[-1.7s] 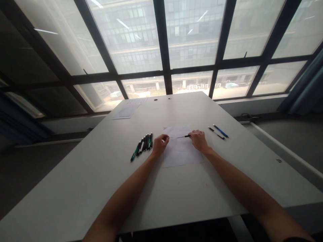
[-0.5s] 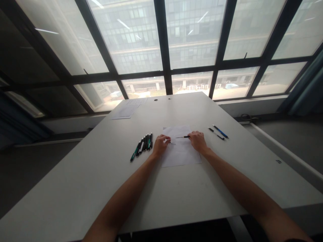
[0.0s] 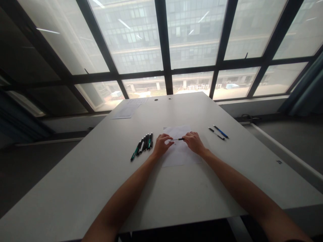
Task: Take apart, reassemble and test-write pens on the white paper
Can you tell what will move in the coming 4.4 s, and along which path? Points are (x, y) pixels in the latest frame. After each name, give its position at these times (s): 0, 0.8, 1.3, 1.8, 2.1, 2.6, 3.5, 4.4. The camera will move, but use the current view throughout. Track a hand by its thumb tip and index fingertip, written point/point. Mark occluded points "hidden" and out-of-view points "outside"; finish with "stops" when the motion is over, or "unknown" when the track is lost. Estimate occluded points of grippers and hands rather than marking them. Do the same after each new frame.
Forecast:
yellow pen barrel with black grip: (186, 138) (193, 137) stops
thin ink refill: (176, 140) (170, 137) (173, 137) (177, 140) (180, 139) stops
left hand: (173, 142)/(173, 139) (166, 138)/(166, 138) (168, 138)/(168, 138) (171, 139)/(171, 136) (168, 137)/(170, 136) (164, 135)/(166, 134) stops
right hand: (184, 140)/(182, 140) (192, 137)/(191, 137) (192, 137)/(189, 136) (183, 141)/(182, 142) (185, 140)/(184, 142) (198, 131)/(194, 130) (195, 133)/(192, 132) (195, 132)/(192, 132)

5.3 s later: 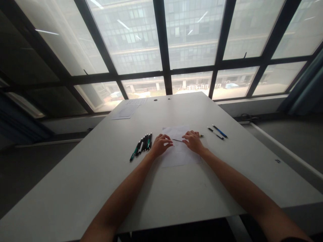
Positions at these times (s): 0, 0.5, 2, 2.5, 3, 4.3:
small pen spring: (173, 146) (173, 146) (170, 138) (171, 138) (173, 140) hidden
left hand: (173, 145)/(173, 143) (174, 146)/(174, 147) (170, 139)/(170, 136) (171, 140)/(171, 137) (173, 142)/(173, 138) (170, 140)/(170, 139)

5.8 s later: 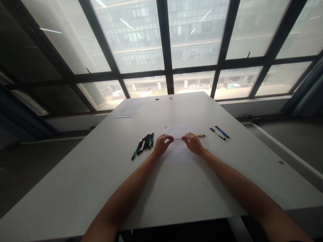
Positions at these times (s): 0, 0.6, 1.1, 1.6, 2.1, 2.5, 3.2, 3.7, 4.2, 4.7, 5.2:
yellow pen barrel with black grip: (199, 136) (199, 136) (199, 136) (199, 136) (199, 136) (194, 137) (191, 135) (186, 138) (184, 140) stops
right hand: (182, 139)/(182, 141) (183, 139)/(181, 141) (182, 140)/(181, 143) (183, 139)/(182, 142) (186, 136)/(183, 135) (191, 135)/(192, 136) (189, 134)/(188, 135) (185, 138)/(183, 140) (181, 140)/(180, 142) stops

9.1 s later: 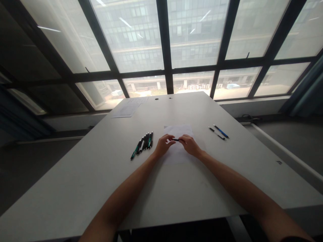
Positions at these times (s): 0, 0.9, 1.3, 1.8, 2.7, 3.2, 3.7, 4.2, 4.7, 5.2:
left hand: (175, 141)/(174, 139) (173, 140)/(173, 137) (174, 140)/(173, 139) (173, 139)/(172, 138) (173, 139)/(172, 138) (173, 139)/(172, 138) (174, 140)/(173, 139) (173, 140)/(173, 139) (172, 138)/(171, 137) (170, 137)/(170, 137)
right hand: (179, 141)/(178, 141) (179, 141)/(177, 142) (179, 141)/(177, 140) (180, 141)/(179, 140) (179, 142)/(179, 140) (179, 142)/(179, 141) (181, 142)/(180, 144) (181, 142)/(180, 145) (180, 141)/(180, 141) (182, 137)/(182, 136)

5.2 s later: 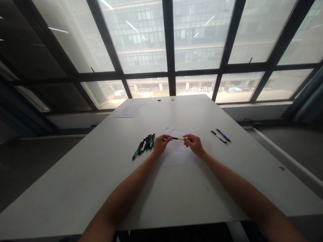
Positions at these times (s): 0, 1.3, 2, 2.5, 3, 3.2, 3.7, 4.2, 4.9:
yellow pen barrel with black grip: (181, 139) (196, 140) (197, 134) (189, 138) (189, 138) (191, 137) (191, 137) (199, 135) (191, 138)
small pen tip cone: (172, 138) (189, 145) (187, 130) (182, 142) (183, 143) (183, 141) (183, 141) hidden hidden
right hand: (184, 139)/(183, 137) (203, 128)/(199, 132) (192, 132)/(191, 132) (182, 139)/(185, 141) (183, 140)/(185, 141) (184, 138)/(186, 140) (184, 138)/(186, 140) (195, 134)/(192, 133) (185, 137)/(190, 142)

